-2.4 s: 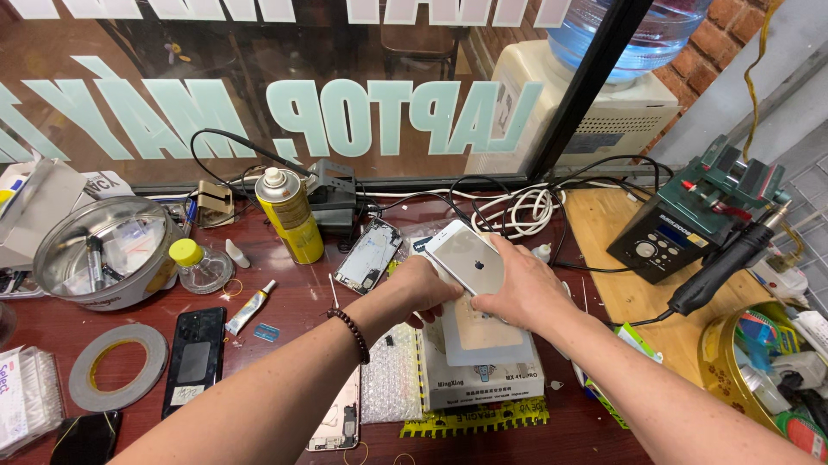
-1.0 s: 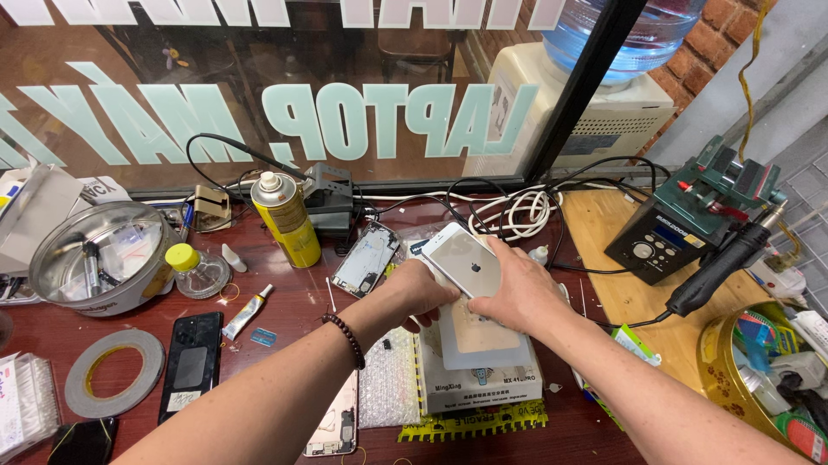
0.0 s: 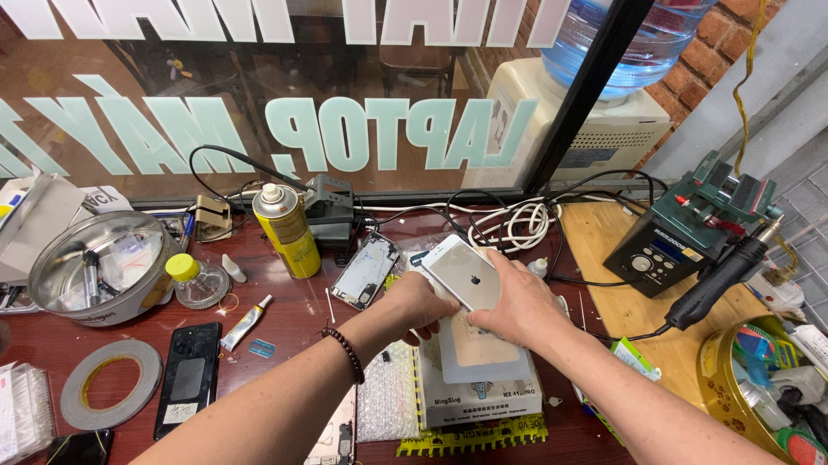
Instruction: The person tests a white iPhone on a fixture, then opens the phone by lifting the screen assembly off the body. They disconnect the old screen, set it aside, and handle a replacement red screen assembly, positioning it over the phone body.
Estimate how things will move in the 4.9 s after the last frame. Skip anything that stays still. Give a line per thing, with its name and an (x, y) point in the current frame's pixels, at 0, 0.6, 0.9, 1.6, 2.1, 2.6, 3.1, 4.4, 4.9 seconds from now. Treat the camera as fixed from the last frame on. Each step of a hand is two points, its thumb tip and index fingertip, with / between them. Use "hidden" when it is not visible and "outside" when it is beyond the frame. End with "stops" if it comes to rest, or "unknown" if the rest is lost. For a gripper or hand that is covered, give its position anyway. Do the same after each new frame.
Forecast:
left hand: (457, 308)/(439, 320) (458, 307)/(439, 320) (457, 307)/(438, 321) (457, 307)/(439, 320) (457, 308)/(439, 322) (457, 308)/(440, 322) (457, 307)/(439, 321) (450, 289)/(425, 303) (432, 238)/(441, 250)
right hand: (472, 323)/(489, 248) (473, 322)/(490, 247) (472, 323)/(490, 247) (472, 322)/(491, 247) (473, 325)/(488, 248) (473, 323)/(490, 248) (473, 324)/(493, 247) (474, 321)/(499, 241) (475, 302)/(499, 230)

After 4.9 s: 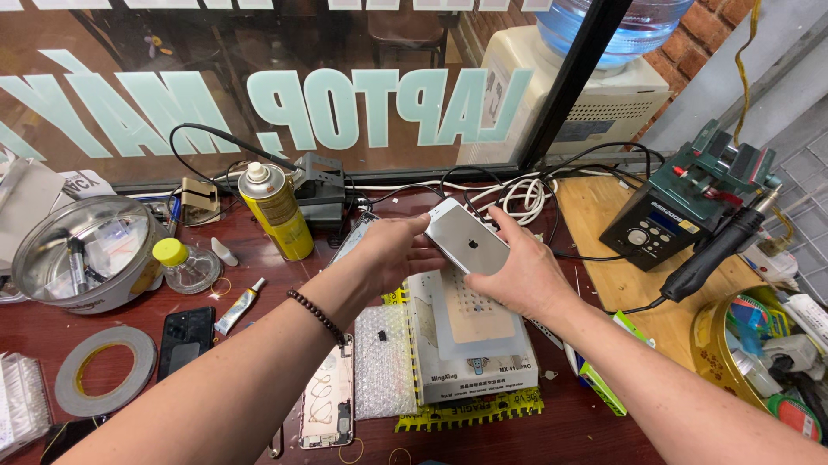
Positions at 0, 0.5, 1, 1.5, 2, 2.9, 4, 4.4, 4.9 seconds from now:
white iPhone screen assembly: (470, 242) (468, 242) (465, 250) (463, 256) (459, 255) (466, 249) (467, 246) stops
left hand: (426, 216)/(435, 228) (433, 227)/(445, 225) (426, 228)/(433, 213) (408, 213)/(433, 223) (406, 214)/(431, 224) (433, 229)/(433, 199) (441, 213)/(445, 189) (441, 215)/(446, 191) (451, 215)/(457, 195)
right hand: (470, 280)/(494, 206) (467, 286)/(489, 210) (475, 303)/(488, 222) (482, 314)/(491, 229) (468, 308)/(475, 230) (465, 283)/(476, 215) (473, 270)/(479, 206) (471, 270)/(473, 212) (465, 264)/(470, 216)

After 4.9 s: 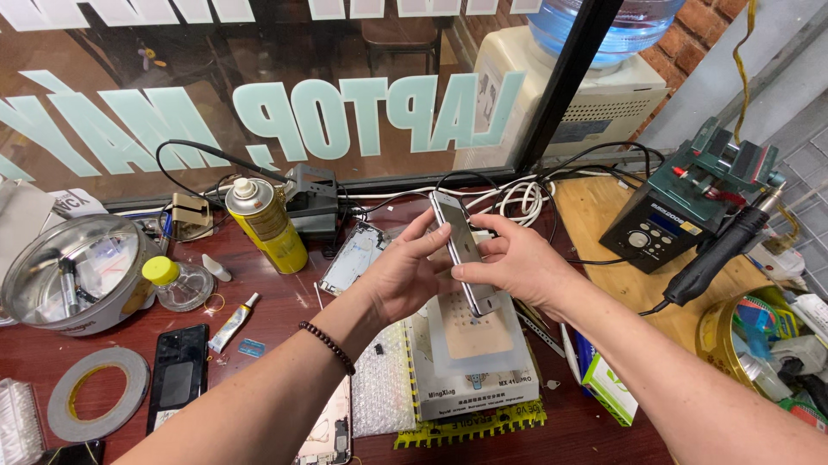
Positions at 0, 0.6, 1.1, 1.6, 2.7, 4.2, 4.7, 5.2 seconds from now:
white iPhone screen assembly: (464, 252) (467, 250) (472, 251) (474, 252) (458, 274) (470, 194) stops
iPhone body with black battery: (458, 257) (458, 257) (445, 268) (442, 273) (455, 294) (466, 296) stops
left hand: (444, 226)/(451, 204) (439, 226)/(453, 211) (444, 261)/(449, 239) (449, 264)/(453, 243) (425, 269)/(432, 220) (438, 231)/(439, 228) stops
right hand: (460, 276)/(465, 225) (467, 268)/(466, 238) (475, 260)/(458, 249) (475, 260)/(459, 247) (449, 298)/(475, 230) (486, 270)/(477, 240) stops

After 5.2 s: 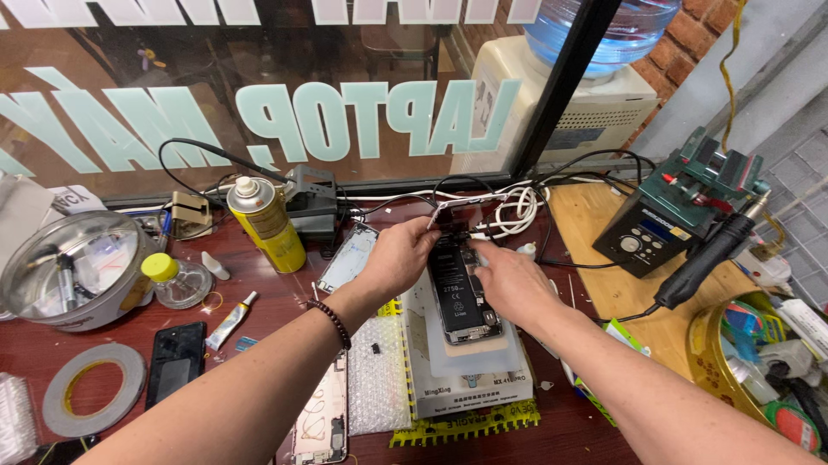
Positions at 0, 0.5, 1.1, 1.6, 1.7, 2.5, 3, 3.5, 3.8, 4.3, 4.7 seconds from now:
white iPhone screen assembly: (466, 200) (465, 203) (466, 202) (466, 210) (464, 211) (466, 266) stops
left hand: (434, 232)/(437, 228) (435, 233)/(436, 230) (436, 233)/(439, 227) (435, 235)/(437, 228) (434, 236)/(437, 228) (423, 261)/(432, 211) (428, 260)/(425, 208) (427, 258)/(426, 232) (431, 257)/(424, 227) (426, 259)/(423, 216) (427, 261)/(423, 215)
right hand: (477, 269)/(469, 239) (479, 271)/(470, 246) (479, 271)/(463, 245) (478, 271)/(463, 244) (477, 270)/(464, 243) (486, 297)/(491, 257) (472, 299)/(491, 228) (462, 295)/(490, 220) (461, 297)/(492, 218) (462, 304)/(502, 218) (484, 292)/(486, 249)

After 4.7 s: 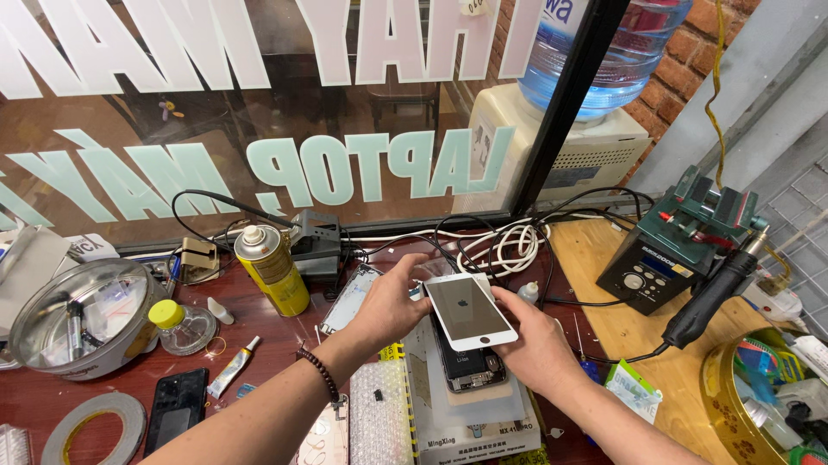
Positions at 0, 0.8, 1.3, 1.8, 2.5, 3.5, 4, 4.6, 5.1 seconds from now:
right hand: (489, 335)/(490, 290) (491, 332)/(487, 292) (485, 348)/(493, 270) (481, 343)/(493, 264) (477, 344)/(491, 266) stops

